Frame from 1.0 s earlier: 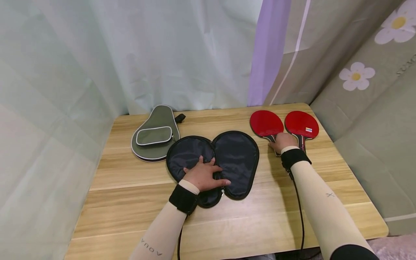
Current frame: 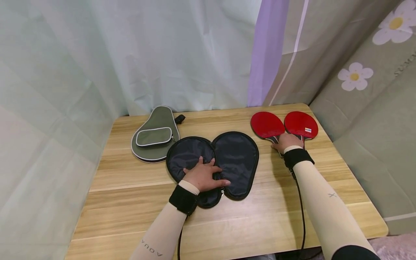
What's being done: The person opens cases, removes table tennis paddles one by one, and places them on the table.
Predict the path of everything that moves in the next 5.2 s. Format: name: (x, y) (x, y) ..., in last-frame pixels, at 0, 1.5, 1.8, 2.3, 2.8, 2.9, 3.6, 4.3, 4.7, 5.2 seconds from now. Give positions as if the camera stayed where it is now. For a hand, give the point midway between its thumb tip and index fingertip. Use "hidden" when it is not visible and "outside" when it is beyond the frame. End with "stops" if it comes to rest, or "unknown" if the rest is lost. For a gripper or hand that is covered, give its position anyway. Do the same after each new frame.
left hand: (219, 176) (217, 177) (215, 174) (192, 170) (182, 169) (181, 169) (181, 168) (189, 160) (199, 158) (211, 154)
right hand: (270, 148) (229, 161) (219, 171) (217, 173) stops

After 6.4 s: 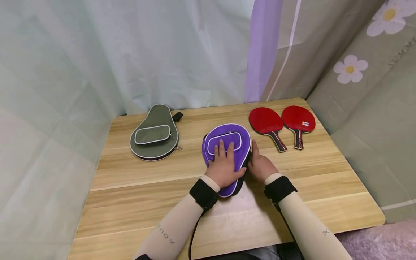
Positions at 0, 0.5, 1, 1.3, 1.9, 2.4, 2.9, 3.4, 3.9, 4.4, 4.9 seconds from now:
purple paddle case with black lining: (228, 156) (226, 159) (225, 159) (224, 161) (227, 155) (227, 146) (230, 134) (231, 130) stops
left hand: (231, 155) (229, 162) (220, 168) (218, 173) (223, 168) (204, 165) (195, 171) (195, 170) (195, 171) (195, 170) (191, 169)
right hand: (245, 151) (242, 153) (240, 157) (238, 158) (221, 176) (217, 170) (220, 156) (221, 150) (223, 147) (219, 154) (205, 175)

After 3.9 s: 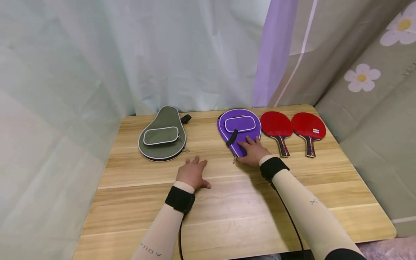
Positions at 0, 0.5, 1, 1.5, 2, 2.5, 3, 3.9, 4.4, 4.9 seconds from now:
olive green paddle case: (163, 135) (163, 135) (163, 135) (163, 135) (163, 134) (167, 140) (176, 151) (194, 162) (197, 168) (198, 167)
left hand: (202, 173) (202, 173) (198, 171) (174, 144) (168, 140) (173, 146) (184, 158) (202, 172) stops
right hand: (231, 151) (227, 157) (212, 178) (213, 178) (212, 178) (212, 176) (214, 175) (213, 171) (216, 175) (215, 176)

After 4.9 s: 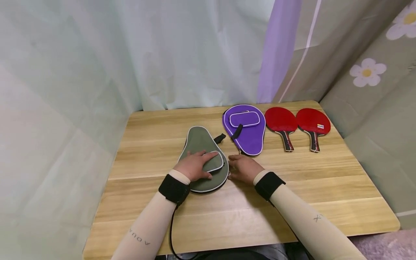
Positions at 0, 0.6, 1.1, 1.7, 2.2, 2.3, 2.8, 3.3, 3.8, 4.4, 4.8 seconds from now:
left hand: (208, 165) (207, 164) (208, 164) (208, 163) (210, 160) (211, 159) (213, 156) (200, 149) (213, 164) (214, 164) (218, 162)
right hand: (220, 170) (222, 175) (225, 180) (221, 182) (218, 191) (218, 191) (221, 192) (221, 193) (222, 191) stops

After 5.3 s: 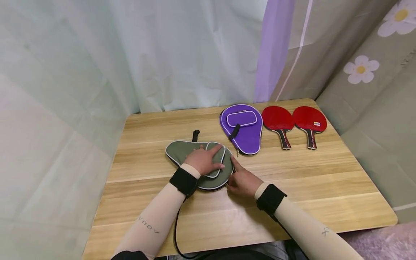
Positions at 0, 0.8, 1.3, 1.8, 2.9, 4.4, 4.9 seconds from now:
olive green paddle case: (205, 162) (204, 161) (203, 160) (204, 159) (205, 162) (207, 171) (207, 171)
left hand: (216, 156) (207, 166) (209, 163) (209, 158) (207, 159) stops
right hand: (224, 189) (227, 182) (226, 183) (224, 181) (227, 179) stops

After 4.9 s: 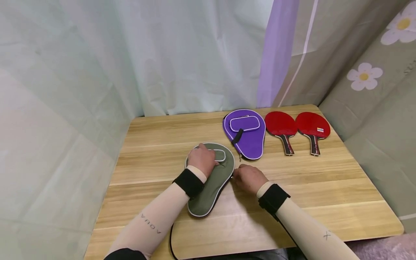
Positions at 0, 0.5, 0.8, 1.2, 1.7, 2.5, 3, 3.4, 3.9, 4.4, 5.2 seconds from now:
left hand: (208, 160) (210, 162) (209, 162) (209, 163) (209, 161) (230, 166) (229, 167) (227, 165) stops
right hand: (229, 182) (230, 180) (230, 181) (230, 181) (230, 181) (228, 177) (230, 176) (227, 174) (226, 173) (226, 173) (228, 177)

